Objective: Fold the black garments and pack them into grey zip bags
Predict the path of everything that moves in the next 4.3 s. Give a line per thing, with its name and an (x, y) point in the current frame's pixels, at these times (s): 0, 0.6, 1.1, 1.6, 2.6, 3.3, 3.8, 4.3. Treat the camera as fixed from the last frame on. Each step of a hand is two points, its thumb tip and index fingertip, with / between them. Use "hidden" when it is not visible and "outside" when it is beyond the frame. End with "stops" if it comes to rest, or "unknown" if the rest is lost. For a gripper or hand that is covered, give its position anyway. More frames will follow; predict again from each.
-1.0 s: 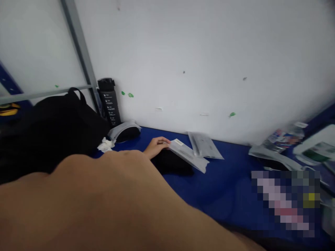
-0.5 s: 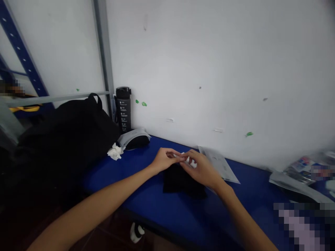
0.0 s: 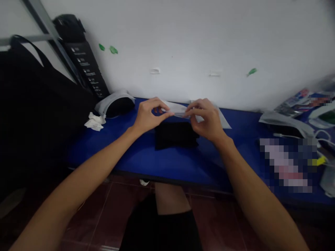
grey zip bag with white label: (177, 109) (170, 109) (165, 109) (168, 110) (165, 110) (166, 108) stops
black folded garment: (176, 135) (167, 137) (166, 134) (162, 131) (169, 128) (168, 126) (181, 118) (179, 117)
left hand: (174, 115)/(168, 112) (156, 110)/(155, 111) (154, 115)/(164, 112) (164, 122)/(167, 120) (160, 125)/(172, 111) (163, 123)/(176, 114) (161, 123)/(176, 113) (160, 122)/(175, 113)
right hand: (191, 117)/(184, 121) (171, 146)/(165, 134) (178, 138)/(165, 122) (176, 135)/(156, 121) (180, 131)/(163, 117) (170, 121)/(171, 117) (166, 116)/(166, 112) (161, 117)/(160, 113)

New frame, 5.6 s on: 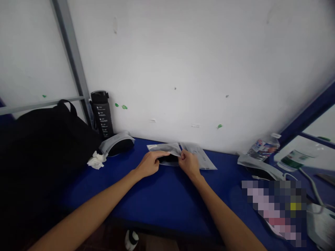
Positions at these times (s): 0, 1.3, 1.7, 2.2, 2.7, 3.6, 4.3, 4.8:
grey zip bag with white label: (167, 151) (164, 154) (167, 154) (168, 152) (171, 152) (162, 148) (167, 154) (198, 149)
left hand: (155, 162)/(171, 154) (154, 159)/(164, 153) (154, 156)/(159, 150) (156, 162)/(166, 151) (157, 156)/(165, 149) (142, 146)/(146, 146) (152, 149)/(155, 147) (154, 151)/(157, 144)
right hand: (180, 157)/(179, 160) (170, 163)/(165, 151) (180, 160)/(172, 150) (164, 160)/(160, 156) (162, 160)/(157, 158) (179, 158)/(181, 161) (165, 166)/(170, 150) (195, 154)/(203, 145)

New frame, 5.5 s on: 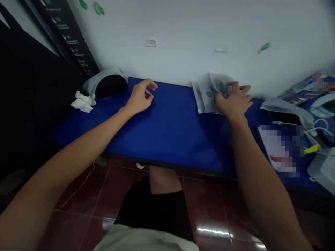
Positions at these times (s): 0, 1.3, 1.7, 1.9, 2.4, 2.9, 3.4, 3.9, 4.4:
grey zip bag with white label: (224, 89) (233, 98) stops
grey zip bag: (206, 97) (194, 94) (176, 98) (172, 91) (157, 89) (153, 89) (174, 86) (171, 94) (171, 92)
left hand: (151, 97)/(157, 89) (155, 102)/(161, 94) (161, 102)/(164, 103) (155, 92)/(156, 94) (167, 106)/(169, 107) (172, 107)/(170, 110) (154, 89)/(153, 92) (160, 96)/(160, 97) (164, 101)/(165, 102)
right hand: (217, 97)/(227, 85) (195, 109)/(189, 93) (180, 114)/(175, 99) (190, 105)/(185, 99) (175, 107)/(173, 93) (174, 108)/(173, 96) (197, 97)/(202, 87) (180, 113)/(175, 110) (175, 108)/(175, 103)

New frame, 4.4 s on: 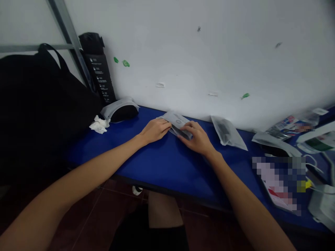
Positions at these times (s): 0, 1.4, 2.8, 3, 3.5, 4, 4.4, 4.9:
grey zip bag: (177, 123) (175, 130) (205, 163) (209, 166) (229, 167) (240, 166) stops
black garment: (181, 131) (175, 140) (168, 136) (168, 136) (168, 136) (171, 134) (174, 134) (178, 131)
left hand: (170, 128)/(171, 129) (168, 133)/(177, 134) (163, 131)/(164, 132) (163, 132)/(164, 132) (163, 131)/(164, 132) (168, 134)/(167, 133) (171, 130)/(170, 127) (166, 121)/(168, 120)
right hand: (179, 135)/(179, 130) (178, 130)/(174, 122) (194, 151)/(192, 140) (198, 155)/(197, 141) (219, 155)/(215, 148) (177, 139)/(173, 132) (182, 133)/(176, 131) (197, 128)/(190, 119)

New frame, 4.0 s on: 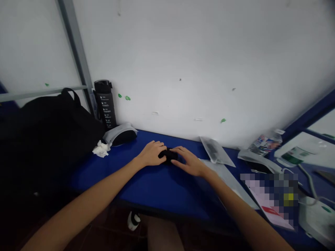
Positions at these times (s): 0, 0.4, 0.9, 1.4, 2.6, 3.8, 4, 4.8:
black garment: (168, 155) (171, 155) (174, 152) (167, 152) (171, 155) (167, 158) (168, 162) (168, 166)
left hand: (165, 155)/(165, 154) (168, 152)/(167, 149) (163, 144)/(164, 142) (160, 145)/(158, 140) (168, 147)/(156, 156) (165, 167)/(165, 147) (164, 175)/(168, 150) (164, 151)/(165, 147)
right hand: (174, 160)/(170, 153) (178, 154)/(172, 152) (190, 149)/(183, 141) (176, 153)/(171, 146) (186, 147)/(183, 149) (183, 156)/(175, 152) (185, 151)/(180, 146) (187, 157)/(180, 147)

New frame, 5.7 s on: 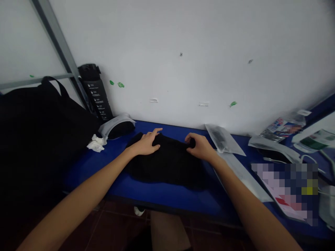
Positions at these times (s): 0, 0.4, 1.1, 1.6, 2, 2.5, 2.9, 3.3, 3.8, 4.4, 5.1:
black garment: (169, 160) (169, 160) (169, 152) (170, 147) (169, 146) (170, 146) (171, 145) (170, 145) (169, 144) (170, 143) (169, 141)
left hand: (160, 146)/(163, 130) (158, 145)/(164, 135) (158, 131)/(154, 133) (160, 137)/(158, 136) (157, 140)/(156, 137) (158, 140)/(159, 139) (158, 139)/(161, 135) (157, 137)/(160, 134) (157, 138)/(161, 135) (163, 158)/(167, 143) (152, 151)/(168, 147)
right hand: (190, 149)/(186, 143) (190, 144)/(187, 135) (193, 136)/(191, 132) (193, 138)/(189, 136) (186, 143)/(186, 141) (189, 143)/(187, 143) (192, 142)/(189, 140) (192, 141)/(189, 140) (185, 140)/(182, 142) (183, 158)/(175, 147) (194, 146)/(185, 143)

